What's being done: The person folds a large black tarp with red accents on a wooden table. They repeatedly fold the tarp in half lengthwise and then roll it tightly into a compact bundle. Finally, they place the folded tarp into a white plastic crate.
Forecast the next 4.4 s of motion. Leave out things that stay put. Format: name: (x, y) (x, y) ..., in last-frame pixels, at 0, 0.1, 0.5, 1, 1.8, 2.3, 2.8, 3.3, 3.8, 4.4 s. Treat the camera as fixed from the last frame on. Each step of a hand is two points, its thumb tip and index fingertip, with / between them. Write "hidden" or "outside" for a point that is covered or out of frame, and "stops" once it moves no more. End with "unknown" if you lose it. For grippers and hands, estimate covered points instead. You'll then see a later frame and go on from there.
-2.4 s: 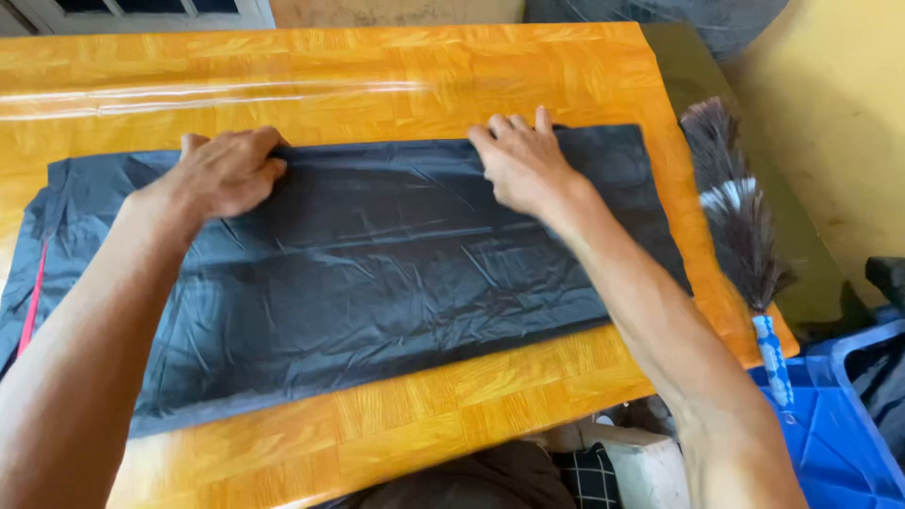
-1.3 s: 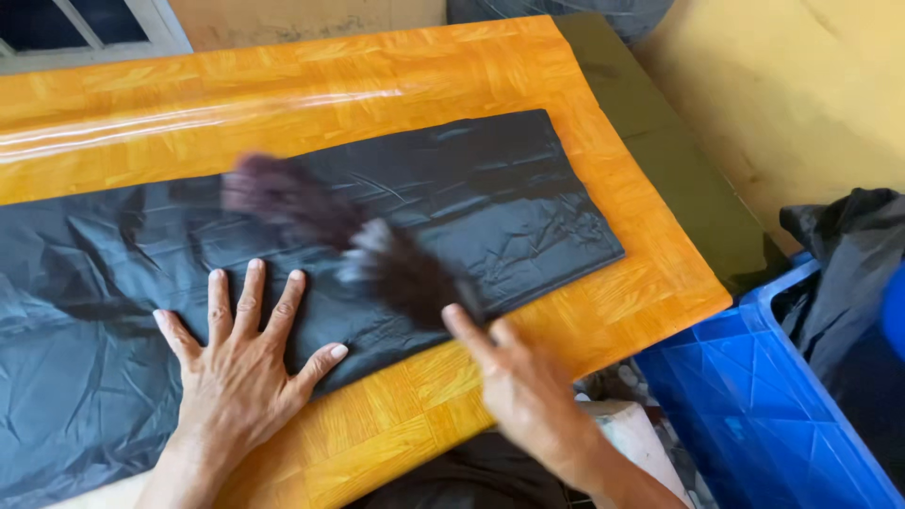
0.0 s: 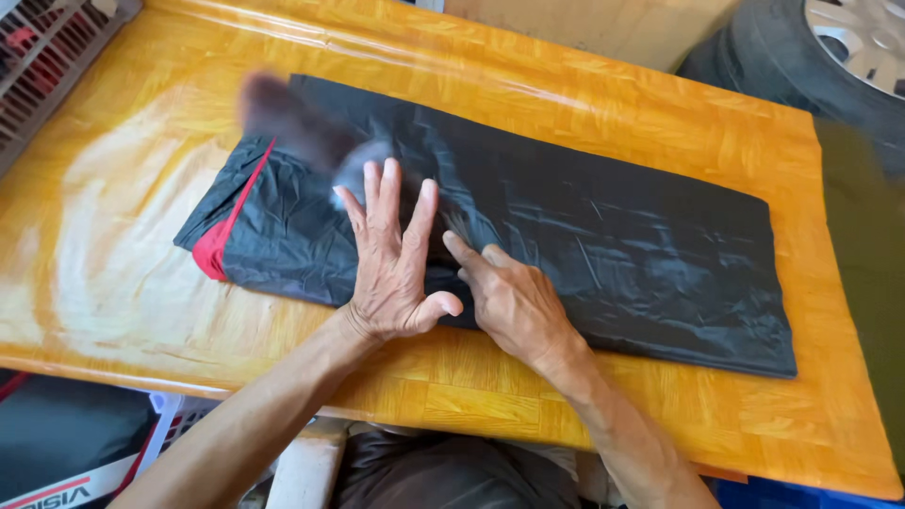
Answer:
black tarp with red accents: (502, 226) (502, 226) (502, 226) (502, 226) (495, 245) (488, 253) (530, 205) (524, 223) (522, 206) (529, 207)
feather duster with blue handle: (403, 205) (346, 225) (419, 278) (837, 332) (847, 324) stops
left hand: (463, 318)/(432, 187) (453, 333)/(426, 193) (436, 252)/(406, 156) (433, 235)/(393, 178) (367, 152)/(370, 113) (359, 165)/(365, 148) (400, 129)/(409, 111) (397, 120)/(411, 107) (409, 97)/(417, 86) (415, 179)/(386, 134)
right hand: (464, 276)/(443, 237) (462, 310)/(448, 289) (517, 367)/(492, 322) (821, 421)/(848, 379) (590, 179)/(594, 147) (592, 195)/(599, 197) (607, 160)/(603, 138) (603, 150)/(599, 147) (530, 121)/(543, 127) (435, 100)/(452, 96)

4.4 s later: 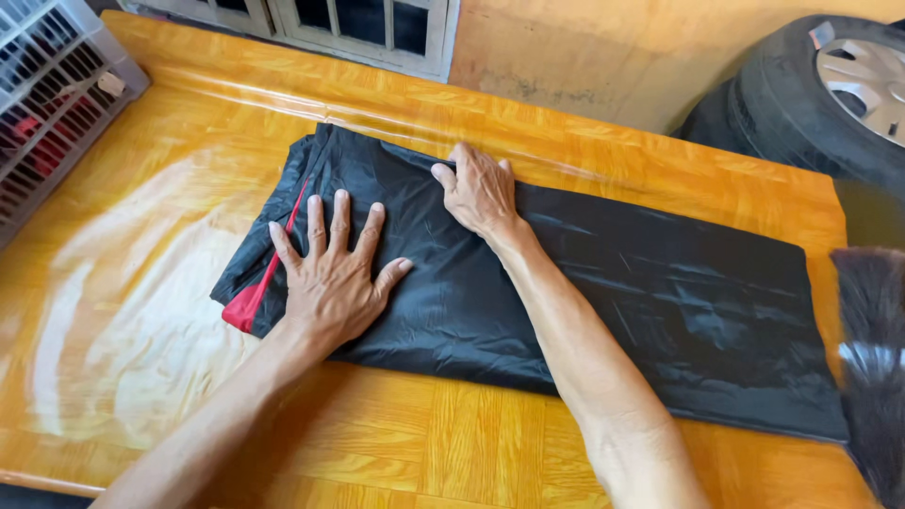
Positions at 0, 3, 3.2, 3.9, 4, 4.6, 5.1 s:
black tarp with red accents: (530, 283) (562, 273) stops
right hand: (435, 167)/(452, 162) (705, 319)/(751, 297) (663, 280)/(692, 248) (718, 236)/(766, 224) (716, 237)/(764, 224) (715, 237)/(761, 224) (684, 241)/(733, 210)

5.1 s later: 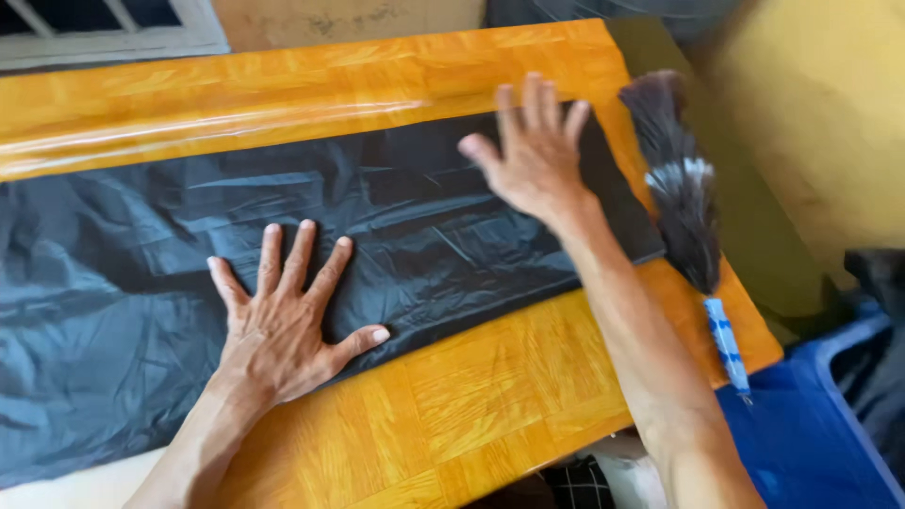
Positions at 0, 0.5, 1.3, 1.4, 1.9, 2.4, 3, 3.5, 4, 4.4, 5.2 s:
black tarp with red accents: (318, 254) (318, 254) (345, 236) (356, 234) (345, 244) (344, 245) (323, 263) (323, 263) (344, 248) (337, 240) (322, 310)
left hand: (382, 333)/(346, 241) (379, 327)/(344, 239) outside outside outside (43, 410)/outside (137, 383)/outside (267, 377)/(244, 326) (209, 217)/(205, 137) (203, 222)/(212, 170) (195, 445)/(202, 443)
right hand: (460, 144)/(496, 91) (508, 255)/(523, 191) (548, 232)/(581, 186) (548, 231)/(582, 185) (546, 229)/(582, 185) (544, 230)/(580, 186) (549, 232)/(582, 185) (548, 231)/(582, 186) (460, 163)/(446, 104) (474, 162)/(476, 143) (578, 342)/(551, 335)

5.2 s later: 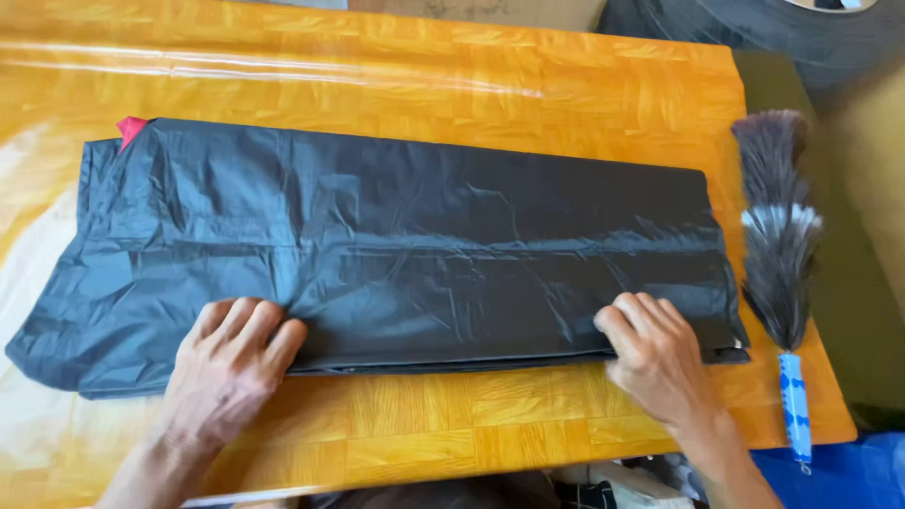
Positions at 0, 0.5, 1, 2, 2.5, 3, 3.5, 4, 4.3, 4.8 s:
left hand: (278, 342)/(284, 341) (340, 265)/(303, 210) (167, 114)/(148, 123) (99, 104)/(95, 114) (111, 108)/(104, 134) (120, 117)/(83, 125) (135, 124)/(90, 127) (126, 119)/(100, 143) (126, 166)/(99, 184) (32, 292)/(34, 301)
right hand: (638, 352)/(615, 336) (469, 297)/(470, 234) (467, 299)/(468, 232) (375, 203)/(393, 141) stops

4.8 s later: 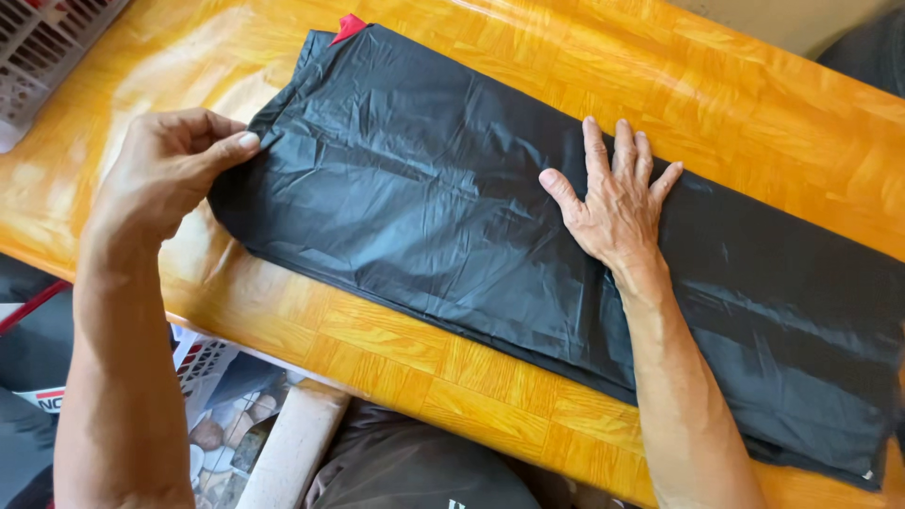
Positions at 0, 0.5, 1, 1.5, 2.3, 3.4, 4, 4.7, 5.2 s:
black tarp with red accents: (544, 240) (545, 246) (544, 244) (549, 210) stops
left hand: (255, 140)/(252, 149) (227, 190)/(222, 157) (236, 201)/(215, 161) (575, 259)/(594, 158) (583, 271)/(593, 160) (638, 311)/(678, 201) (601, 376)/(643, 287) (601, 364)/(645, 266) (610, 356)/(646, 261)
right hand: (547, 176)/(589, 122) (547, 176)/(589, 122) (547, 175)/(591, 121) (558, 177)/(603, 123) (711, 354)/(777, 322) (692, 218)/(733, 181) (687, 218)/(732, 177) (781, 207)/(827, 179) (810, 205)/(879, 203)

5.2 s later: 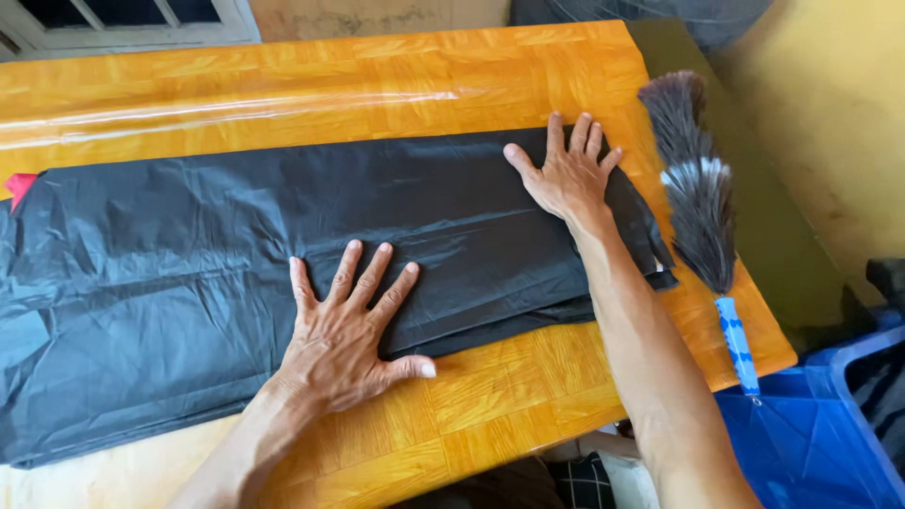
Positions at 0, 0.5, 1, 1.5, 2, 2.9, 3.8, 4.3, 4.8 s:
left hand: (434, 357)/(415, 263) (373, 223)/(319, 159) (353, 231)/(329, 161) (374, 227)/(326, 159) (260, 187)/(197, 156) (196, 188)/(112, 160) (205, 190)/(115, 163) (192, 183)/(82, 167) (176, 180)/(50, 179)
right hand: (510, 144)/(558, 113) (510, 146)/(554, 117) (322, 230)/(336, 161) (531, 151)/(569, 118) (527, 155)/(567, 119) (346, 202)/(371, 122) (507, 158)/(543, 119) (540, 149)/(575, 115) (538, 151)/(574, 116)

